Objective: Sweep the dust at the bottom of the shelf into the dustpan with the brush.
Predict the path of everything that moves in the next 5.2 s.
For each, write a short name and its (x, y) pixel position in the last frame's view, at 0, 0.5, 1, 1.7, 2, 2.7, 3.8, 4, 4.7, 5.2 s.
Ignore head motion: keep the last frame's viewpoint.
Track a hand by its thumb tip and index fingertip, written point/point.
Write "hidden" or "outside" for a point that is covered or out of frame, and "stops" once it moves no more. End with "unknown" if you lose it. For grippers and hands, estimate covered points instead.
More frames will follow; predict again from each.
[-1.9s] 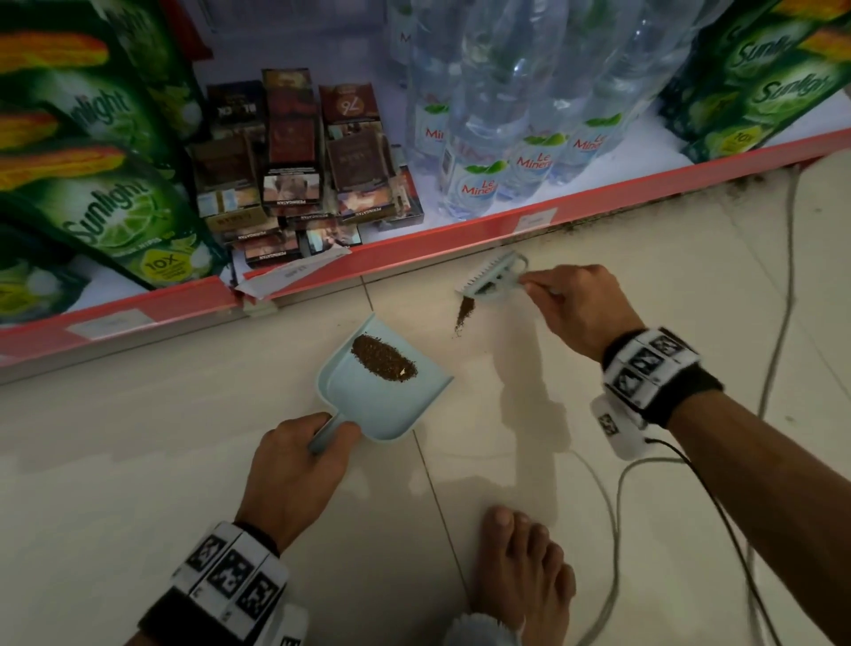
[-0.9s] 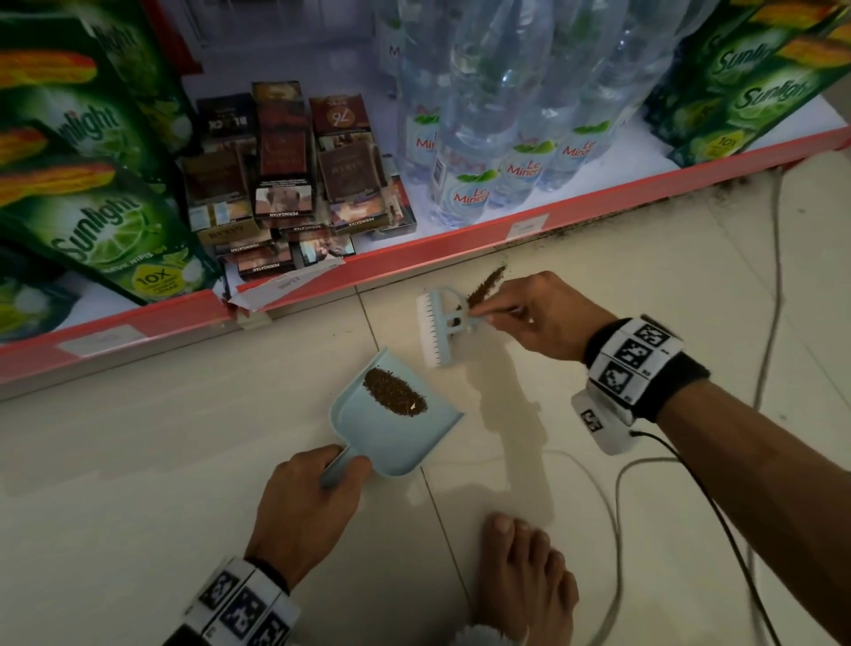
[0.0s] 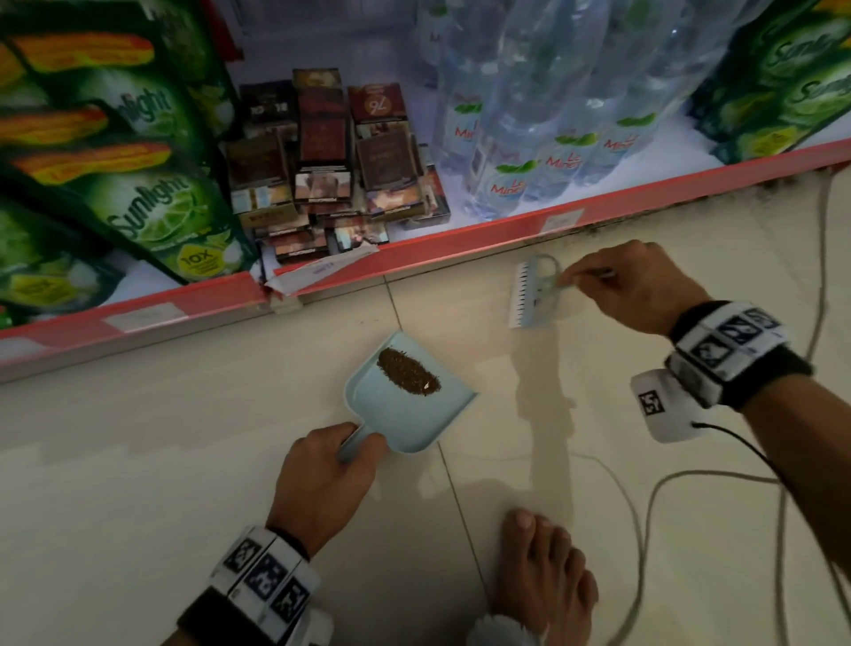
light blue dustpan: (407, 396) (406, 393) (406, 393) (406, 402) (398, 403) (415, 393) (516, 322) (529, 318) (553, 312) (579, 312)
small light blue hand brush: (539, 289) (451, 287) (369, 300) (425, 287) (457, 288) (529, 298) (562, 245) (584, 251) (602, 252) (616, 236)
left hand: (377, 441)/(354, 473) (378, 437)/(357, 475) (380, 438)/(353, 476) (381, 447)/(348, 481) (374, 451)/(360, 485) (388, 441)/(364, 474) (492, 351)/(461, 380) (502, 343)/(477, 372) (525, 340)/(492, 368) (557, 342)/(535, 371)
right hand: (581, 280)/(559, 280) (486, 287)/(476, 284) (418, 284)/(402, 277) (473, 276)/(457, 274) (505, 286)/(487, 283) (586, 295)/(561, 296) (577, 248)/(555, 229) (629, 265)/(603, 253) (640, 262)/(620, 262) (644, 247)/(629, 235)

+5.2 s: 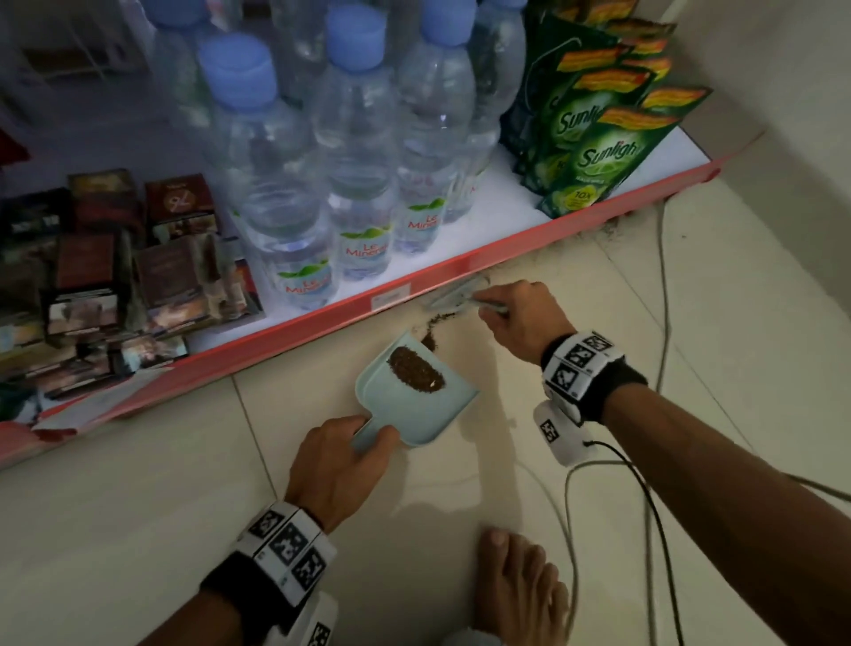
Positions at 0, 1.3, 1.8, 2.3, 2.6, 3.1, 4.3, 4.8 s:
light blue dustpan: (414, 392) (584, 296) (593, 293) (590, 295) (592, 300) (585, 301) (597, 299) (593, 300)
small light blue hand brush: (460, 297) (652, 210) (662, 208) (624, 222) (631, 227) (663, 213) (634, 225) (714, 213)
left hand: (392, 428)/(374, 462) (560, 313)/(538, 330) (569, 313)/(540, 327) (569, 314)/(539, 329) (569, 317)/(539, 335) stops
right hand: (484, 307)/(474, 293) (665, 212)/(654, 210) (668, 206)/(654, 209) (636, 223)/(621, 213) (655, 235)/(646, 243) (672, 215)/(660, 219) (650, 229)/(635, 226) (735, 221)/(723, 225)

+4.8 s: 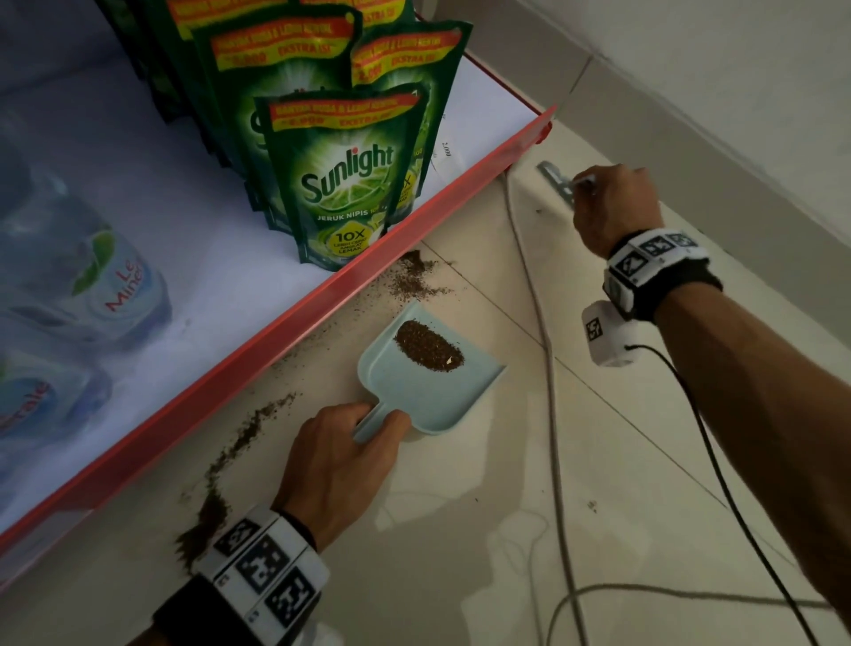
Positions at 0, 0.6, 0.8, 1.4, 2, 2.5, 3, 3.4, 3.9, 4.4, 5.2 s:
light blue dustpan: (427, 373) (430, 376) (426, 378) (434, 380) (424, 379) (423, 381) (417, 391) (410, 401) (400, 370) (403, 396) (356, 478)
small light blue hand brush: (558, 182) (528, 204) (555, 179) (465, 233) (508, 200) (514, 206) (495, 229) (489, 240) (492, 198) (489, 201) (392, 336)
left hand: (401, 417)/(371, 453) (403, 419)/(374, 455) (399, 419)/(371, 458) (407, 420)/(378, 459) (399, 422)/(365, 459) (401, 424)/(364, 462) (393, 435)/(357, 476) (384, 445)/(351, 488) (378, 411)/(346, 454) (380, 435)/(345, 484) (330, 535)/(297, 592)
right hand: (584, 190)/(574, 195) (556, 193)/(552, 205) (580, 169)/(577, 181) (493, 247)/(479, 235) (540, 212)/(525, 209) (543, 202)/(529, 207) (524, 230)/(519, 235) (510, 244)/(513, 252) (496, 198)/(485, 196) (486, 209)/(472, 205) (427, 340)/(417, 339)

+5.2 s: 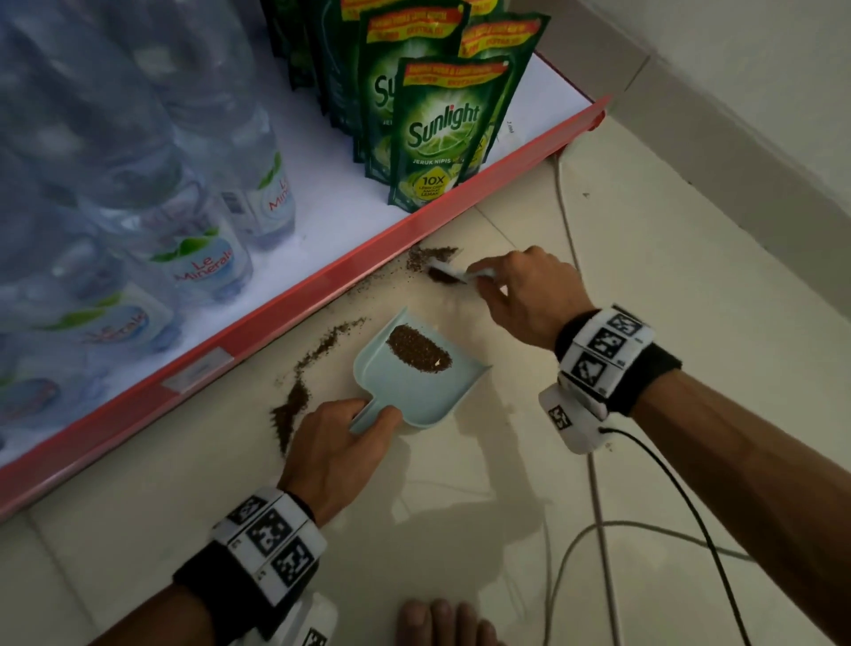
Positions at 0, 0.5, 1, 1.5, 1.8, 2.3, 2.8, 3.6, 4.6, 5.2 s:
light blue dustpan: (418, 372) (409, 391) (376, 400) (356, 415) (343, 430) (374, 430) (353, 436) (331, 457) (257, 513) (259, 527)
small light blue hand brush: (452, 272) (460, 289) (435, 249) (453, 243) (355, 311) (400, 322) (378, 293) (352, 305) (277, 361) (292, 369)
left hand: (394, 410)/(366, 448) (383, 435)/(357, 471) (350, 449)/(328, 484) (330, 463)/(306, 498) (314, 479)/(294, 514) (347, 474)/(320, 512) (325, 487)/(303, 520) (304, 509)/(280, 546) (234, 574)/(202, 637) (233, 591)/outside
right hand: (482, 275)/(472, 279) (492, 302)/(482, 305) (449, 250)/(443, 259) (450, 245)/(442, 238) (388, 314)/(368, 306) (436, 331)/(419, 326) (409, 292)/(393, 287) (366, 304)/(341, 298) (328, 358)/(287, 354) (333, 353)/(294, 358)

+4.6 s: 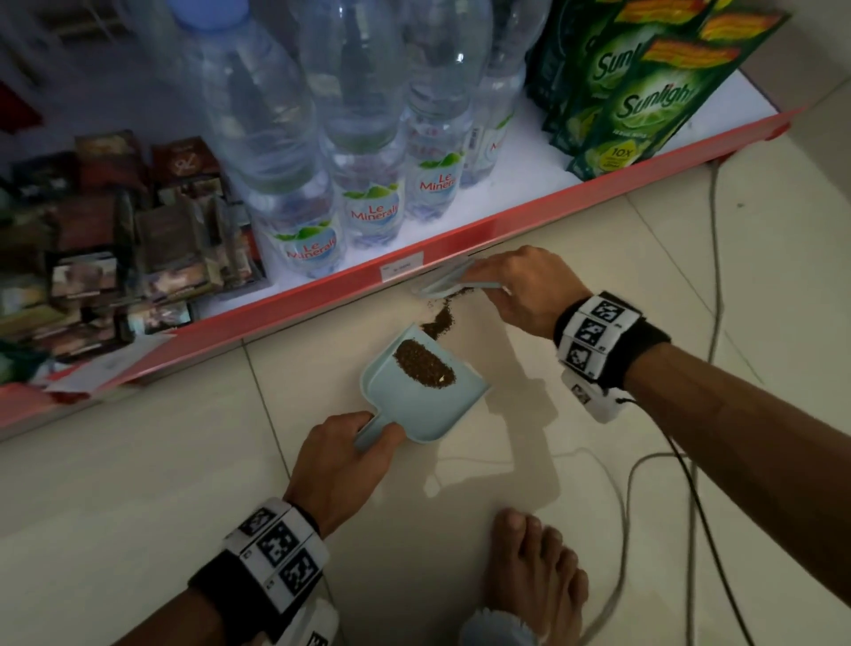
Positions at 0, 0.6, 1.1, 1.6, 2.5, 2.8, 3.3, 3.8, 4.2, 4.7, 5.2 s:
light blue dustpan: (422, 386) (422, 396) (436, 427) (454, 449) (429, 394) (436, 389) (435, 386) (442, 383) (434, 381) (425, 380) (426, 373)
small light blue hand brush: (447, 280) (461, 287) (458, 305) (396, 343) (509, 288) (583, 234) (588, 258) (523, 297) (548, 283) (546, 242) (578, 226)
left hand: (400, 423)/(369, 461) (397, 435)/(366, 468) (407, 467)/(383, 496) (422, 489)/(402, 509) (401, 435)/(368, 467) (409, 429)/(382, 458) (407, 427)/(383, 456) (414, 424)/(387, 453) (410, 420)/(375, 451) (398, 415)/(368, 449) (404, 413)/(372, 443)
right hand: (491, 286)/(454, 277) (500, 281)/(465, 279) (511, 303)/(475, 300) (444, 326)/(405, 334) (543, 294)/(522, 284) (610, 246)/(594, 241) (612, 270)/(600, 265) (544, 302)/(537, 314) (564, 287)/(572, 311) (547, 239)/(541, 231) (590, 234)/(576, 220)

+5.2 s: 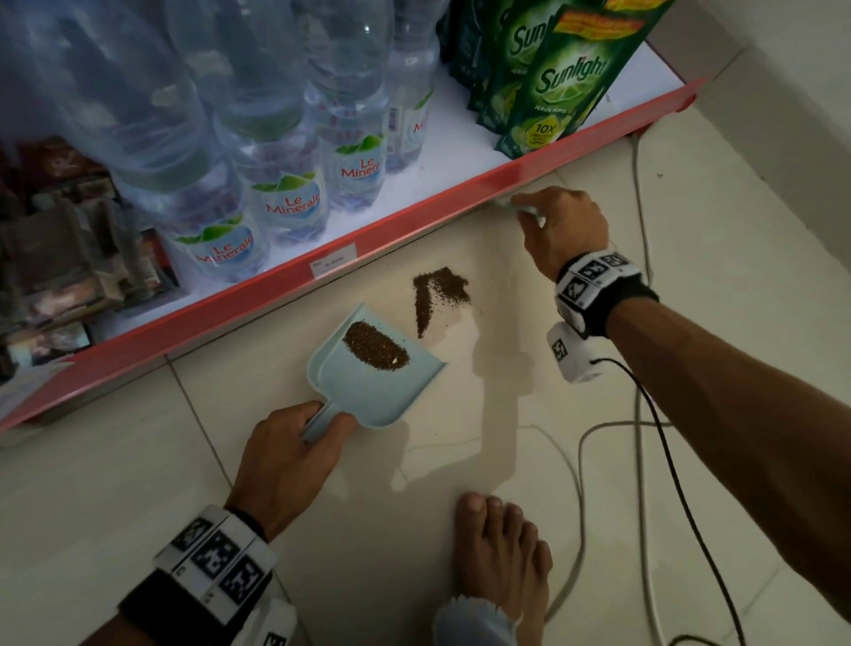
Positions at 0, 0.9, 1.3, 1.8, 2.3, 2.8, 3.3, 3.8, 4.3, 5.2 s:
light blue dustpan: (372, 370) (365, 401) (370, 405) (372, 405) (338, 428) (368, 419) (366, 418) (359, 414) (352, 427) (370, 412)
small light blue hand brush: (512, 205) (376, 281) (373, 284) (395, 281) (316, 304) (370, 293) (415, 267) (459, 270) (402, 342) (474, 253)
left hand: (352, 414)/(322, 450) (337, 449)/(311, 490) (343, 451)/(316, 494) (345, 449)/(318, 491) (312, 479)/(289, 525) (339, 464)/(319, 501) (337, 464)/(313, 505) (331, 459)/(311, 497) (324, 474)/(307, 519) (340, 458)/(323, 498)
right hand: (524, 213)/(509, 200) (427, 293)/(387, 286) (418, 280)/(388, 274) (443, 282)/(413, 276) (386, 297)/(336, 294) (436, 286)/(394, 283) (471, 262)/(437, 255) (508, 263)/(475, 252) (421, 315)/(416, 313) (490, 256)/(479, 252)

